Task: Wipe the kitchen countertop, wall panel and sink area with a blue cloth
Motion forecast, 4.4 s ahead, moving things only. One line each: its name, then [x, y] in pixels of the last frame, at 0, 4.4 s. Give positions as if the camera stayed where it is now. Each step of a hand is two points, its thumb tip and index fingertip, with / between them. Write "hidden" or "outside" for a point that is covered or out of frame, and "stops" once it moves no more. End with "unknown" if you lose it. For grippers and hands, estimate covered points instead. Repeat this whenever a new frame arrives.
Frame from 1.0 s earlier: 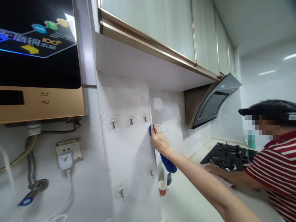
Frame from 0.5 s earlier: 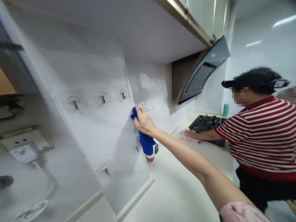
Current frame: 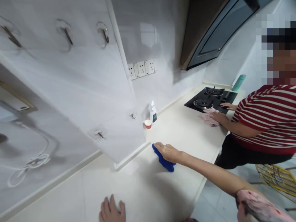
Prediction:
blue cloth: [164, 160] [187, 176]
left hand: [119, 203]/[112, 197] outside/[143, 208]
right hand: [160, 151]/[154, 148] [186, 168]/[183, 157]

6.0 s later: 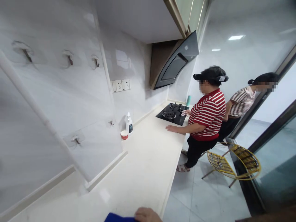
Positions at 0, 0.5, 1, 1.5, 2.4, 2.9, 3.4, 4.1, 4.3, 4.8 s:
blue cloth: hidden [121, 220] [131, 221] [116, 199] [123, 204] [134, 218] outside [171, 161] [170, 158] [133, 174]

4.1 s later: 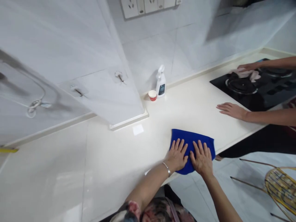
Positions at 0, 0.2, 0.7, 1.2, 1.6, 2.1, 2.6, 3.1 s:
blue cloth: [192, 150] [192, 146] [145, 136] [114, 150] [105, 173] [133, 186] [124, 184] [102, 152]
left hand: [188, 158]/[187, 145] [187, 148]/[186, 137] [139, 138]/[138, 130] [108, 153]/[106, 145] [102, 181]/[97, 173] [131, 196]/[123, 185] [119, 190]/[115, 178] [99, 157]/[96, 149]
right hand: [192, 153]/[194, 142] [191, 143]/[193, 134] [143, 133]/[145, 124] [111, 148]/[112, 137] [102, 177]/[99, 164] [134, 187]/[124, 180] [125, 180]/[117, 170] [102, 151]/[98, 142]

